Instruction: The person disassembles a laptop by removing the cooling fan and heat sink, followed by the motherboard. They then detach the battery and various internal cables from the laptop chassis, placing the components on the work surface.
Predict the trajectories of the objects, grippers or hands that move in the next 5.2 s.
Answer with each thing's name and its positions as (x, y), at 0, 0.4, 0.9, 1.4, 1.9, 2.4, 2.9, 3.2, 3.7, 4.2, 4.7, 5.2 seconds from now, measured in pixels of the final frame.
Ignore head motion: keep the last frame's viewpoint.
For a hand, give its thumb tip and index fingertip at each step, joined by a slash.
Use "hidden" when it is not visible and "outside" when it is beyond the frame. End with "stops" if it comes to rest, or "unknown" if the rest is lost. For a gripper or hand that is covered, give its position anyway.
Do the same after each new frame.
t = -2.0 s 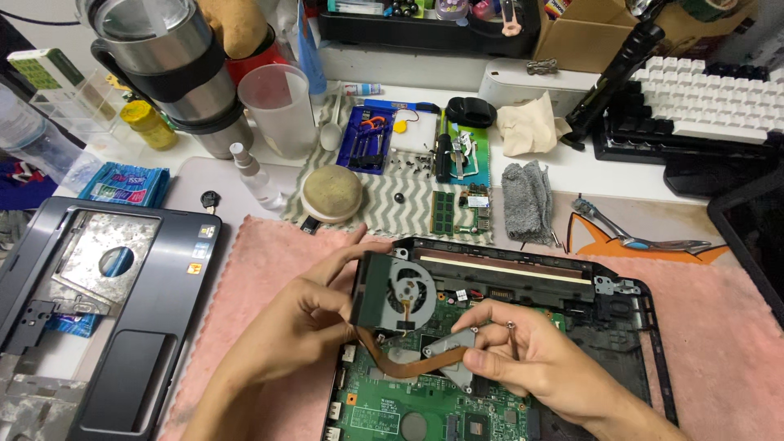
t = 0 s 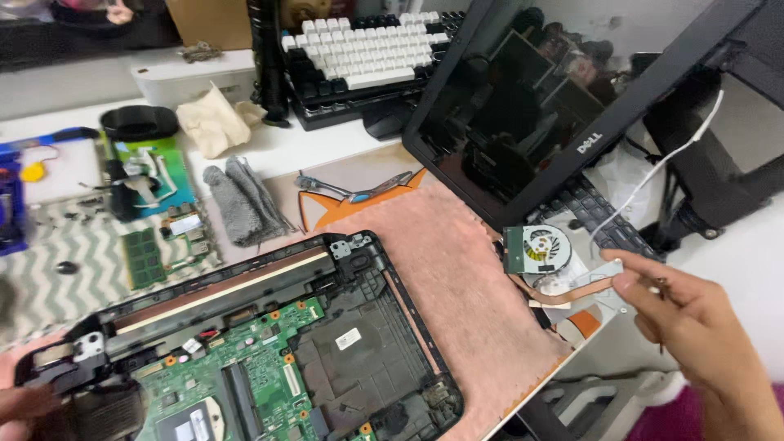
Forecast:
cooling fan with copper heat sink: (554, 262) (411, 188) (347, 146) (323, 144) (323, 144) (330, 148) (337, 143) (329, 131) (337, 124) (324, 128) stops
small silver screwdriver: (662, 306) (523, 210) (412, 132) (405, 130) (398, 129) (389, 127) (417, 109) (393, 68) (376, 58) (381, 123) (388, 224) (347, 282)
gray metal hand tools: (353, 192) (353, 192) (353, 192) (334, 192) (284, 179) (290, 210) stops
left hand: (63, 395)/(87, 368) (9, 419)/(29, 398) (11, 420)/(33, 395) (18, 421)/(42, 394) (12, 423)/(40, 396) (5, 431)/(33, 403) (9, 430)/(38, 401) (1, 432)/(31, 405) (4, 429)/(32, 402) (2, 437)/(33, 407) outside/(24, 404) outside/(20, 387)
right hand: (616, 281)/(602, 255) (470, 178)/(459, 160) (392, 132)/(390, 126) (368, 187)/(363, 170) (297, 191)/(296, 179) (362, 133)/(381, 131) (388, 122)/(393, 105) (367, 79)/(362, 72) (362, 67)/(350, 68) (362, 65)/(357, 51) (381, 212)/(366, 216) (344, 287)/(338, 270)

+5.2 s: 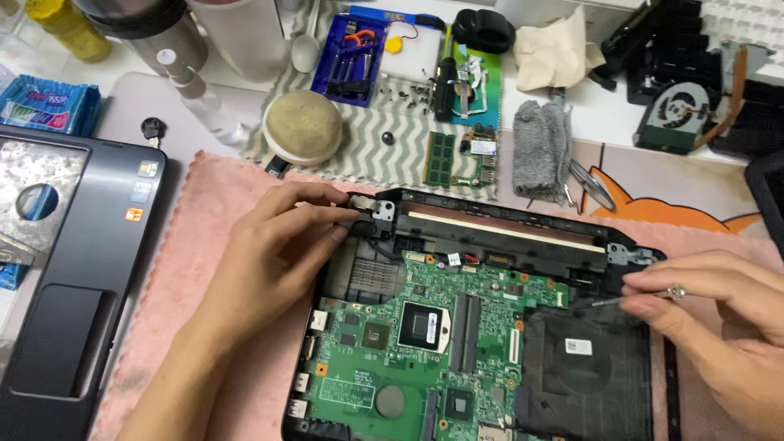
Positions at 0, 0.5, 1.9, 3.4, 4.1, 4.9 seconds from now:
small silver screwdriver: (637, 298) (598, 301) (609, 312) (596, 377) (548, 439) (555, 407)
left hand: (341, 232)/(357, 218) (338, 231)/(355, 225) (337, 233)/(352, 230) outside (351, 343)/(351, 299) (443, 364)/(425, 315)
right hand: (628, 300)/(634, 280) (583, 298)/(587, 292) (612, 314)/(582, 297) (557, 373)/(542, 353) (516, 428)/(494, 422) (531, 409)/(538, 422)

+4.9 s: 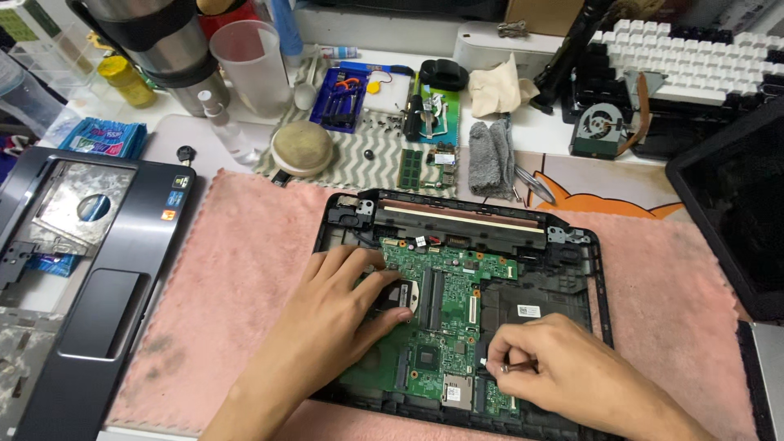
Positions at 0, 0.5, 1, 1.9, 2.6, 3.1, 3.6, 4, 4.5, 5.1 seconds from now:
green laptop motherboard: (429, 325) (429, 325) (429, 325) (429, 324) (433, 324) (433, 321) (435, 316) (434, 312) (442, 314) (452, 329)
small silver screwdriver: (517, 367) (518, 364) (528, 359) (527, 356) (525, 357) (531, 350) (549, 340) (552, 330) (577, 318) (595, 316)
left hand: (412, 315)/(398, 279) (457, 376)/(447, 340) (431, 350)/(418, 320) (408, 323)/(394, 276) (409, 322)/(392, 267) (406, 320)/(394, 266) (405, 317)/(395, 264) (399, 308)/(390, 254) (399, 295)/(395, 244) (366, 291)/(388, 257)
right hand: (497, 371)/(503, 382) (491, 368)/(474, 365) (491, 366)/(498, 371) (491, 365)/(492, 351) (497, 363)/(494, 354) (501, 365)/(498, 354) (501, 339)/(493, 341) (494, 333)/(497, 337) (519, 324)/(514, 316) (542, 325)/(525, 318)

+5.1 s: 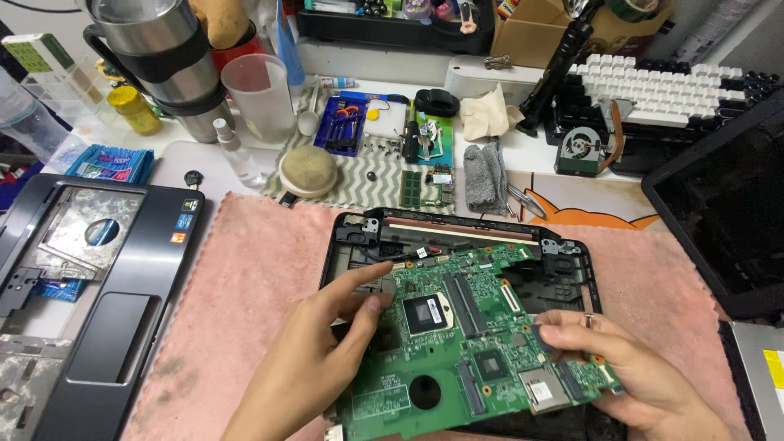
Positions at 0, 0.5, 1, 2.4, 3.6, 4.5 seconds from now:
green laptop motherboard: (458, 338) (481, 354) (502, 365) (737, 166) (723, 146) (719, 146)
small silver screwdriver: (588, 321) (607, 357) (645, 395) outside outside outside
left hand: (380, 303)/(397, 271) (394, 303)/(419, 275) (415, 309)/(440, 291) (395, 300)/(415, 280) (404, 306)/(424, 294) (407, 308)/(426, 295)
right hand: (540, 332)/(524, 326) (570, 374)/(540, 368) (591, 405)/(610, 430) outside outside outside

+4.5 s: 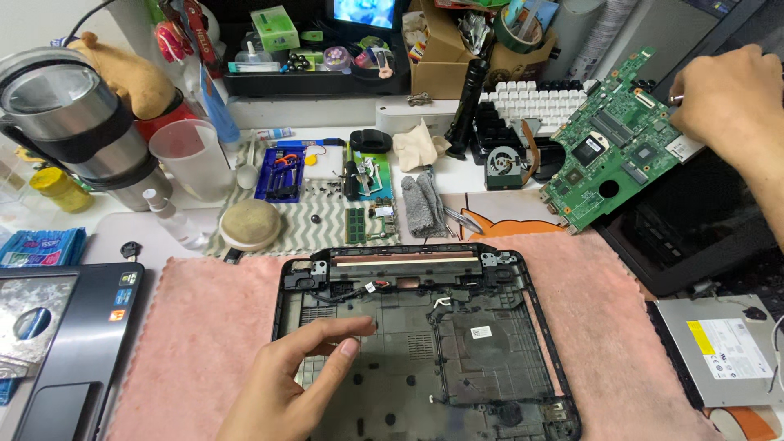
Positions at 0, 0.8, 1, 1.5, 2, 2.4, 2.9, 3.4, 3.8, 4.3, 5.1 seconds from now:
small silver screwdriver: (676, 99) (593, 139) (545, 215) (587, 300) (611, 356) (485, 401) (469, 422) (470, 420) (470, 417) (471, 416) (474, 421)
left hand: (353, 344)/(372, 328) (344, 343)/(363, 325) (340, 344)/(359, 322) (387, 410)/(376, 413) (438, 419)/(429, 403) (450, 405)/(436, 405) (441, 405)/(427, 406) (437, 399)/(428, 401) (429, 376)/(421, 383) (424, 371)/(416, 377) (417, 362)/(414, 370)
right hand: (679, 115)/(675, 94) (591, 148)/(587, 138) (547, 233)/(544, 226) (583, 300)/(570, 295) (591, 357)/(565, 354) (469, 392)/(457, 385) (456, 416)/(442, 402) (463, 413)/(443, 404) (462, 411)/(445, 405) (464, 401)/(444, 407) (469, 409)/(449, 408)

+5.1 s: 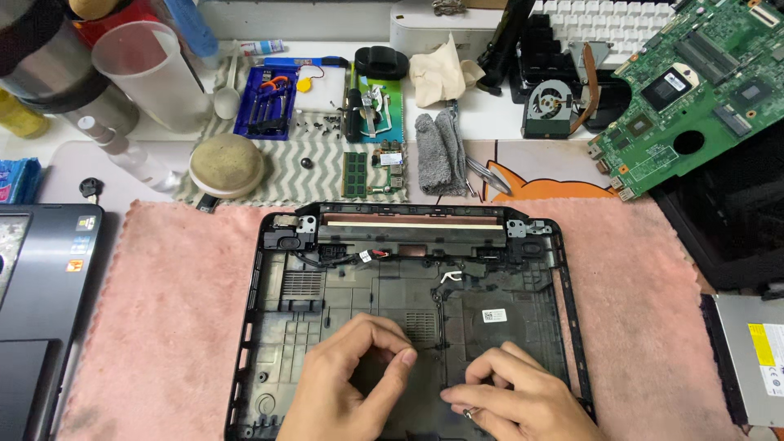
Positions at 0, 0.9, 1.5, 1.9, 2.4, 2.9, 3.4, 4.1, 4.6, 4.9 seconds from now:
small silver screwdriver: (472, 414) (469, 415) (472, 414) (475, 412) (433, 323) (323, 246) (308, 242) (297, 241) (312, 250) (312, 257)
thin black twisted cable: (435, 321) (417, 317) (404, 305) (411, 340) stops
left hand: (410, 353)/(407, 361) (383, 336)/(384, 342) (364, 333)/(363, 340) (390, 412)/(377, 389) (248, 290)/(247, 286) (244, 285)/(234, 252) (249, 294)/(236, 238) (249, 296)/(256, 276) (259, 306)/(266, 293) (253, 309)/(259, 293)
right hand: (467, 397)/(445, 397) (467, 401)/(442, 398) (470, 400)/(444, 397) (463, 397)/(449, 387) (426, 306)/(406, 298) (316, 250)/(309, 235) (293, 250)/(297, 231) (295, 261)/(307, 239) (308, 260)/(300, 233) (305, 265)/(298, 235)

